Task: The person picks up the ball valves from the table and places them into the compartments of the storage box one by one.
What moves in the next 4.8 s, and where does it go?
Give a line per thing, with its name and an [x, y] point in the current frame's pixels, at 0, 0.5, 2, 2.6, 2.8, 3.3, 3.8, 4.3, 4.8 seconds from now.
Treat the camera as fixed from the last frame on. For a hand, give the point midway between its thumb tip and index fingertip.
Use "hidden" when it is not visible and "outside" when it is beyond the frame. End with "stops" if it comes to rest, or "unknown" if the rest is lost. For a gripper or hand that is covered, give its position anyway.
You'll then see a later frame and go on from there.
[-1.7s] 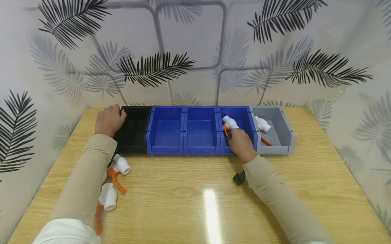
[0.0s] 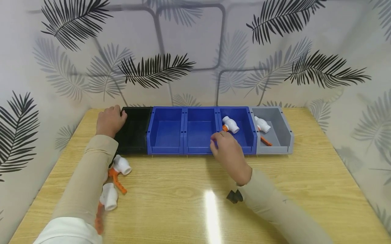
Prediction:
right hand: [212, 140] [194, 153] [150, 184] [140, 185] [136, 186] [130, 184] [132, 182] [135, 179] [137, 175]

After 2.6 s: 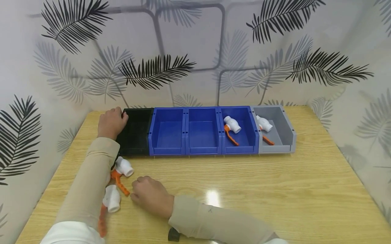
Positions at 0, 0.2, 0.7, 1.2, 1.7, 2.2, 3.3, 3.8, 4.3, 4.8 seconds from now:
white ball valve with orange handle: [122, 169] [122, 169] [122, 169] [123, 169] [125, 168] [126, 167] [136, 169] [143, 167] [158, 158] [182, 139]
right hand: [142, 186] [139, 187] [132, 186] [135, 184] [137, 181] [139, 176] [150, 176] [157, 174] [169, 168] [189, 153]

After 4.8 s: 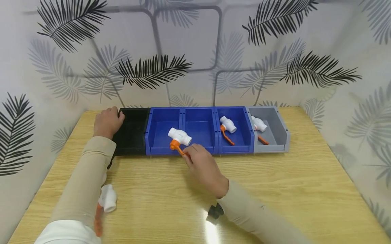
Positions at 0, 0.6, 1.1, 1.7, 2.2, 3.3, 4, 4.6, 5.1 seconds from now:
white ball valve with orange handle: [178, 138] [196, 125] [196, 122] [195, 121] [196, 122] [195, 122] stops
right hand: [186, 152] [199, 139] [197, 135] stops

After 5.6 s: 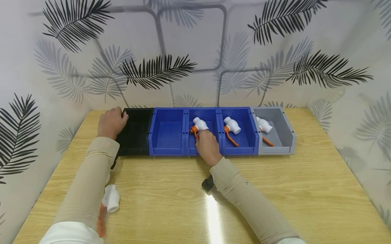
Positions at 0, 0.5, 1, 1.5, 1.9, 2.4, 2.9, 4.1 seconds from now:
right hand: [198, 137] [199, 140] [198, 139] [197, 137] [200, 145] [233, 156] [274, 152] [278, 111]

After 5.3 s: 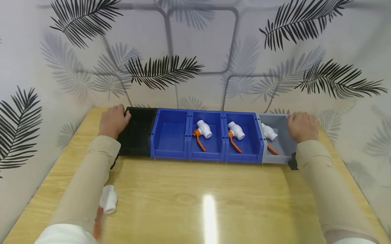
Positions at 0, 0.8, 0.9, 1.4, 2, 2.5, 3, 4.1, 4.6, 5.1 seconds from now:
white ball valve with orange handle: hidden [97, 178] [97, 178] [97, 178] [98, 178] [97, 178] [97, 177] [109, 160] [142, 156] [160, 147]
left hand: [131, 115] [109, 118] [101, 125] [94, 169] [98, 180] [99, 180] [98, 179] [105, 164] [135, 162] [153, 154]

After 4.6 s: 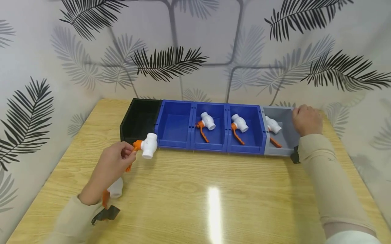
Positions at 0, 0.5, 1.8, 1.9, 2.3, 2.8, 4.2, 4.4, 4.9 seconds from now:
white ball valve with orange handle: [147, 146] [164, 137] [179, 118] [179, 119] stops
left hand: [140, 151] [157, 144] [175, 122] [176, 123] [178, 125] [179, 125] [177, 129] stops

